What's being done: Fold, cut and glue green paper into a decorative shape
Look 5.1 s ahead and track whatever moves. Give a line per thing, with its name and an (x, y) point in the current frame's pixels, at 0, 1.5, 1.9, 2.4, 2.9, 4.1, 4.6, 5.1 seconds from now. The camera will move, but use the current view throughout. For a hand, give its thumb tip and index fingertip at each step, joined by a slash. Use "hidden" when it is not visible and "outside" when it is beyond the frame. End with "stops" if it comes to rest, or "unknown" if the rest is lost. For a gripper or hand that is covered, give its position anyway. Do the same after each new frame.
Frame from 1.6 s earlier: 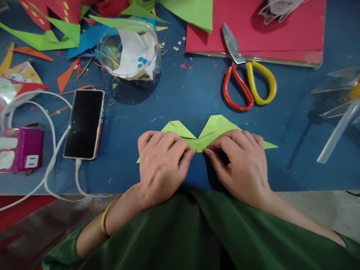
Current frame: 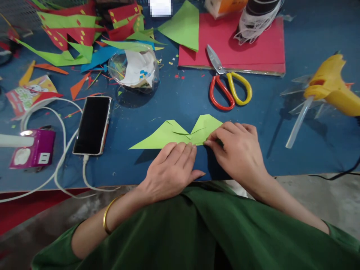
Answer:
folded green paper with two pointed wings: (191, 139) (193, 134) (196, 131) (194, 131) (192, 131) (188, 135) stops
left hand: (205, 171)/(196, 148) (218, 177)/(212, 142) (221, 183)/(221, 140) (220, 178)/(222, 139) (222, 179)/(221, 139) (227, 183)/(230, 139) (229, 182)/(228, 140) (229, 179)/(226, 142)
right hand: (209, 139)/(211, 143) (236, 133)/(235, 139) (234, 134)/(234, 138) (235, 161)/(234, 147) (243, 138)/(234, 136) (241, 134)/(240, 137) (246, 132)/(243, 132) (239, 155)/(237, 135)

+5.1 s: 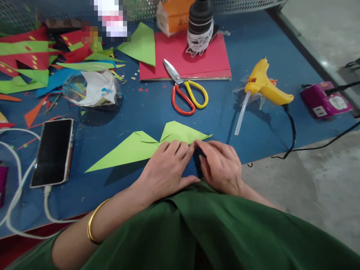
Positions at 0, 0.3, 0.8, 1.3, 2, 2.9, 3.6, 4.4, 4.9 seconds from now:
left hand: (201, 180)/(194, 145) (201, 179)/(194, 144) (200, 178)/(195, 142) (200, 177)/(195, 143) (199, 176)/(195, 143) (173, 175)/(163, 153) (150, 155)/(150, 160) (143, 156)/(144, 163) (144, 156)/(143, 163)
right hand: (203, 156)/(196, 139) (196, 158)/(195, 139) (198, 158)/(199, 139) (198, 160)/(200, 141) (207, 157)/(212, 135) (179, 169)/(182, 146) (164, 176)/(159, 155) (164, 175)/(159, 156) (153, 184)/(151, 159)

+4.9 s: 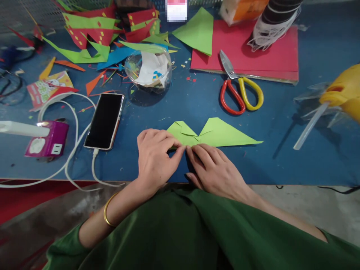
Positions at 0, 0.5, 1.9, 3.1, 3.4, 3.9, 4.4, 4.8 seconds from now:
left hand: (183, 143)/(180, 150) (171, 145)/(169, 151) (160, 148)/(157, 151) (148, 149)/(146, 153) (138, 151)/(139, 155) (169, 177)/(164, 155) (187, 180)/(178, 152) (191, 180)/(179, 150)
right hand: (187, 173)/(188, 148) (188, 170)/(186, 148) (177, 173)/(175, 149) (169, 171)/(163, 150) (169, 171)/(163, 151) (180, 170)/(176, 150) (186, 171)/(181, 151) (213, 166)/(212, 145)

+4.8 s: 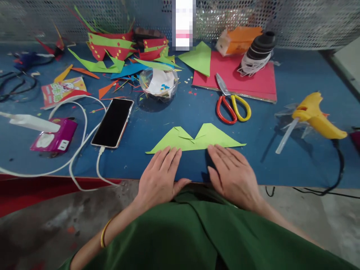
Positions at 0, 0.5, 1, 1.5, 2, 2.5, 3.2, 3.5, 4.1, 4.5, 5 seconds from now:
left hand: (191, 179)/(181, 151) (160, 174)/(155, 152) (204, 184)/(195, 152) (199, 178)/(195, 150) (206, 187)/(197, 151) (198, 176)/(189, 146) (173, 160)/(177, 149) (185, 154)/(187, 150) (193, 151)/(193, 150) (193, 148)/(192, 150) (194, 145)/(192, 149)
right hand: (211, 166)/(210, 147) (237, 158)/(235, 142) (234, 160)/(235, 142) (200, 172)/(199, 148) (234, 159)/(238, 142) (200, 166)/(195, 149) (200, 167)/(191, 151) (215, 153)/(208, 148) (210, 150)/(205, 151) (206, 148)/(204, 151) (205, 146)/(204, 150)

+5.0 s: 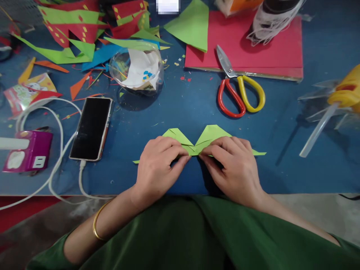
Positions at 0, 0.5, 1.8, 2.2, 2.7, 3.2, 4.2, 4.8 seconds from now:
left hand: (190, 153)/(187, 156) (191, 150)/(187, 157) (206, 183)/(198, 157) (211, 188)/(202, 155) (217, 195)/(204, 156) (224, 196)/(217, 154) (235, 195)/(231, 151) (235, 190)/(226, 152)
right hand: (204, 152)/(202, 157) (201, 150)/(204, 156) (210, 149)/(211, 154) (222, 147)/(221, 153) (230, 148)/(228, 152) (234, 146)/(234, 150) (266, 143)/(261, 150) (230, 181)/(238, 150)

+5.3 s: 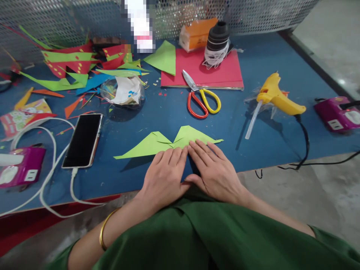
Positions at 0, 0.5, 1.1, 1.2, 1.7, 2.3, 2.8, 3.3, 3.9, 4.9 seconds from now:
folded green paper with two pointed wings: (172, 146) (169, 149) (169, 149) (169, 149) (170, 149) (169, 149) (169, 149) (168, 149) stops
left hand: (198, 175)/(187, 149) (182, 176)/(182, 160) (156, 152)/(155, 157) (155, 152)/(155, 157) (152, 152)/(152, 157) (150, 153)/(149, 159) (143, 155)/(142, 161) (139, 157)/(139, 162) (134, 159)/(134, 164) (120, 165)/(121, 169)
right hand: (188, 175)/(191, 148) (172, 183)/(173, 145) (168, 184)/(167, 155) (168, 184)/(167, 155) (163, 185)/(163, 155) (158, 185)/(160, 155) (154, 185)/(155, 158) (154, 183)/(152, 157) (142, 186)/(142, 162) (145, 183)/(142, 161)

